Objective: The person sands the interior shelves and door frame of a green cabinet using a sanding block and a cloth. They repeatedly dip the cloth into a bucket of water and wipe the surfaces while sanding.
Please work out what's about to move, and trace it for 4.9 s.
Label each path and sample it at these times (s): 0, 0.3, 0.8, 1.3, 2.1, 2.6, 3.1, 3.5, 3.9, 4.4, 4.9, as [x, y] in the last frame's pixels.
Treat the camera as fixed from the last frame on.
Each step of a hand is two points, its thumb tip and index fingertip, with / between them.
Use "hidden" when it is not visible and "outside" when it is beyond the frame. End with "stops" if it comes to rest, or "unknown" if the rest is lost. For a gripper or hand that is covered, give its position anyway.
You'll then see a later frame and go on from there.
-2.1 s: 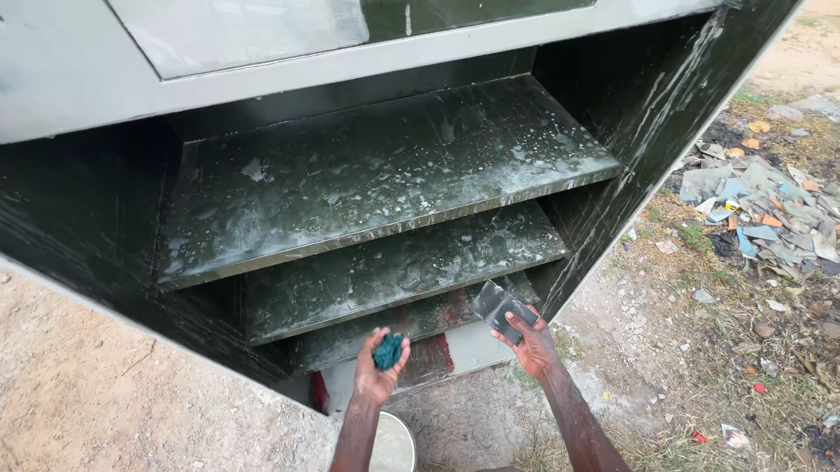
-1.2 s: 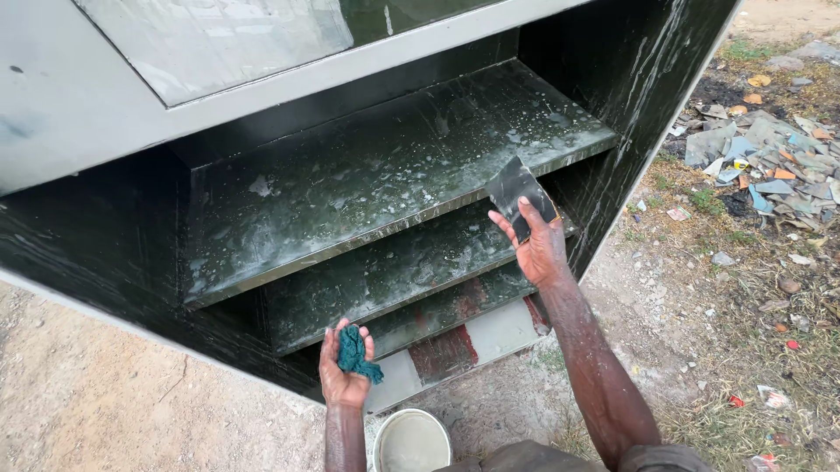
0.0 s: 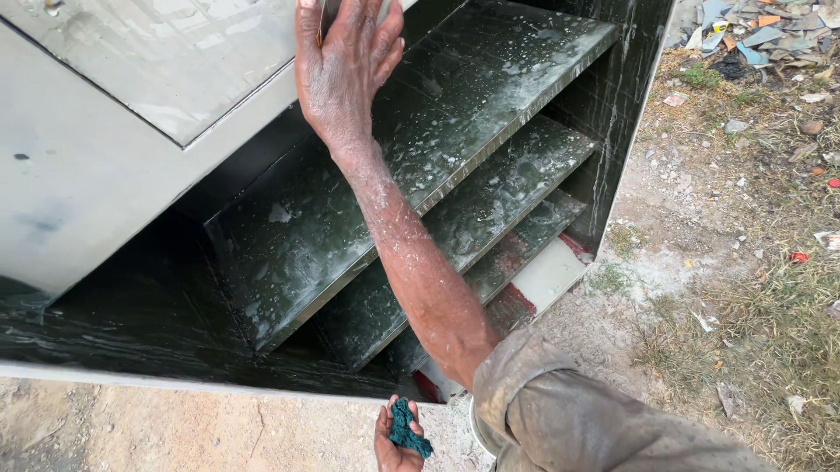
dark gray folded sandpaper: [328, 16] [326, 35] [337, 42] [340, 30] outside outside outside outside outside outside outside
teal cloth: [407, 427] [408, 430] [418, 421] [436, 398] [443, 372] [459, 354] [475, 337] [487, 358] [497, 362] [491, 348] [486, 334]
left hand: [380, 404]/[393, 393] [382, 405]/[395, 394] [393, 398]/[406, 387] [413, 381]/[423, 372] [422, 351]/[435, 343] unknown
right hand: [294, 26]/outside [294, 35]/outside [327, 65]/[351, 8] [322, 45]/outside outside outside outside outside outside outside unknown

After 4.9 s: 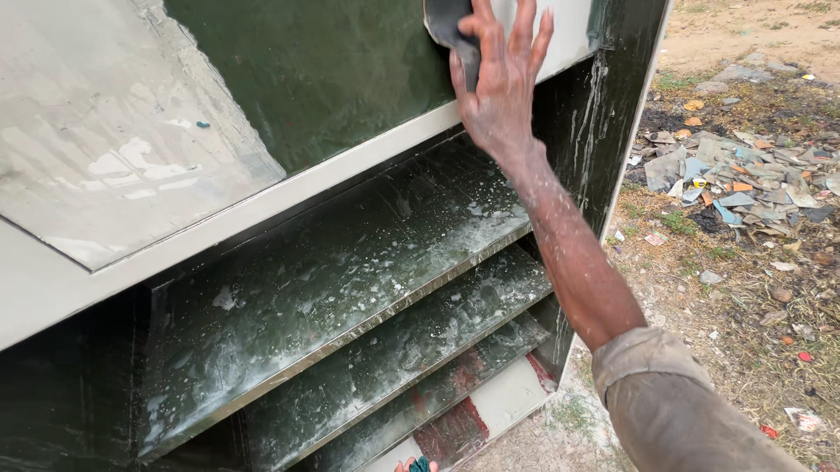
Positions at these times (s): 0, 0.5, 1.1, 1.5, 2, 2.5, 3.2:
dark gray folded sandpaper: [481, 86] [509, 170] [510, 184] [490, 125] [470, 124] [442, 283] [453, 353]
teal cloth: [420, 465] outside [293, 457] [183, 380] [126, 343] [355, 341] [413, 375]
left hand: [397, 444]/[413, 441] [390, 460]/[408, 453] [271, 427]/[289, 414] [168, 343]/[172, 327] [120, 306]/[102, 295] [367, 327]/[357, 305] [442, 359]/[441, 360]

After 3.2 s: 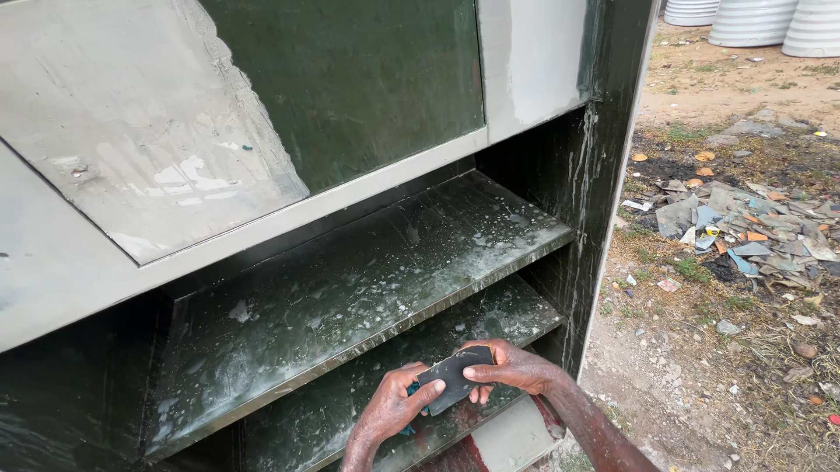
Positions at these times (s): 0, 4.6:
teal cloth: [413, 397] [318, 330]
left hand: [442, 383]/[443, 384] [326, 314]/[319, 319]

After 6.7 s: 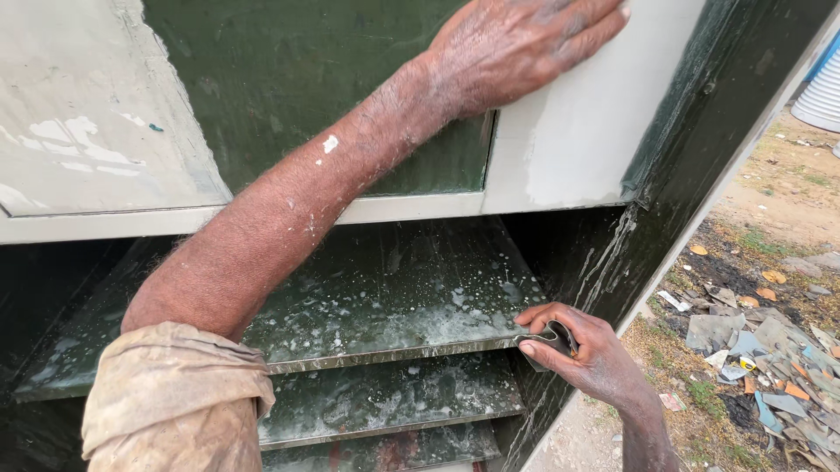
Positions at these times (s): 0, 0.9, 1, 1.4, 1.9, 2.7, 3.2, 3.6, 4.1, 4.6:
dark gray folded sandpaper: [553, 340] [482, 439] [481, 434] [507, 330] [429, 221] [416, 234] [429, 232] [400, 289] [526, 390] [474, 438]
teal cloth: hidden [324, 423] outside outside outside outside outside [290, 452] [314, 190] hidden
right hand: [526, 349]/[536, 341] [484, 439]/[489, 417] [483, 435]/[490, 410] [496, 351]/[516, 324] [425, 229]/[437, 209] [429, 239]/[437, 232] [439, 241]/[450, 236] [400, 313]/[406, 301] [530, 394]/[529, 387] [478, 440]/[476, 433]

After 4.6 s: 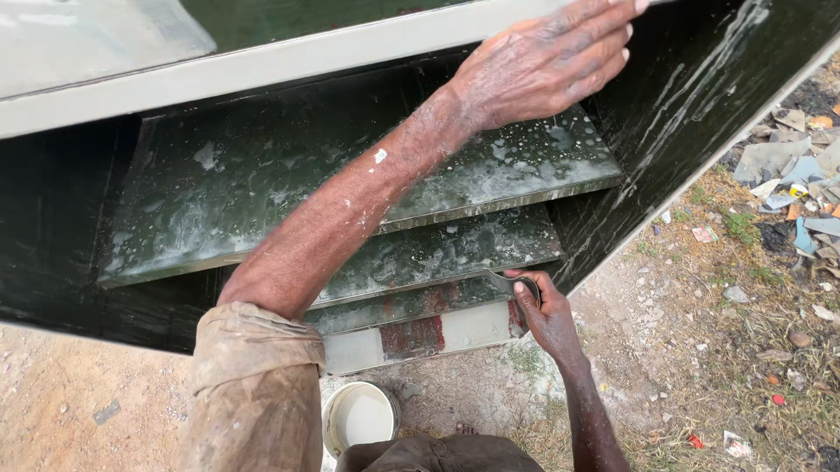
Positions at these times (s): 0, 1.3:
dark gray folded sandpaper: [514, 286] [577, 15]
left hand: [567, 63]/[617, 47] [13, 138]/outside
right hand: [519, 287]/[516, 281] outside

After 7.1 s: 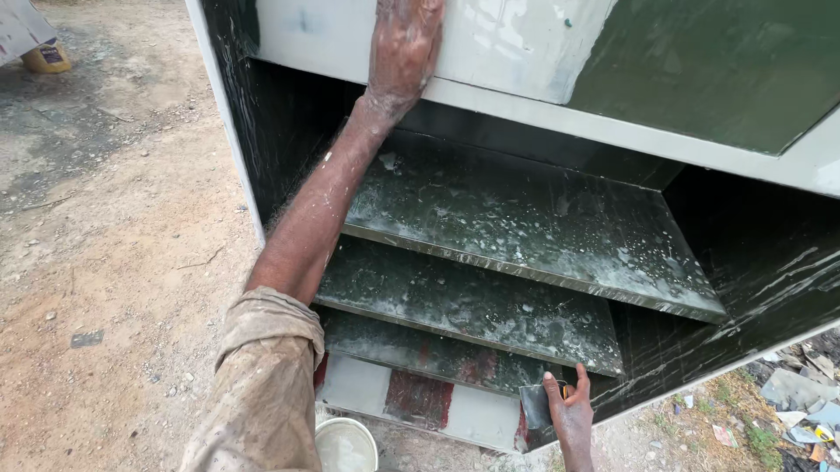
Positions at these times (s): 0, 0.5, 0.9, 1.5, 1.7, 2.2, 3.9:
dark gray folded sandpaper: [538, 404] [519, 407] [655, 266] [728, 179] [651, 275] [630, 261] hidden
teal cloth: hidden hidden [399, 249] [393, 145] [410, 145] [410, 148] [413, 155]
green and gray cabinet door: [597, 46] [597, 46] [597, 46] [595, 70] [603, 84] [590, 101] [647, 38]
left hand: [432, 17]/outside [523, 192]/[552, 173] [400, 215]/[415, 222] [413, 109]/[379, 72] [424, 104]/[402, 66] [430, 110]/[432, 83] [425, 106]/[433, 83]
right hand: [546, 374]/[584, 367] [543, 376]/[543, 369] [709, 241]/[667, 223] [789, 141]/[736, 154] [695, 253]/[651, 248] [649, 273]/[666, 251] outside

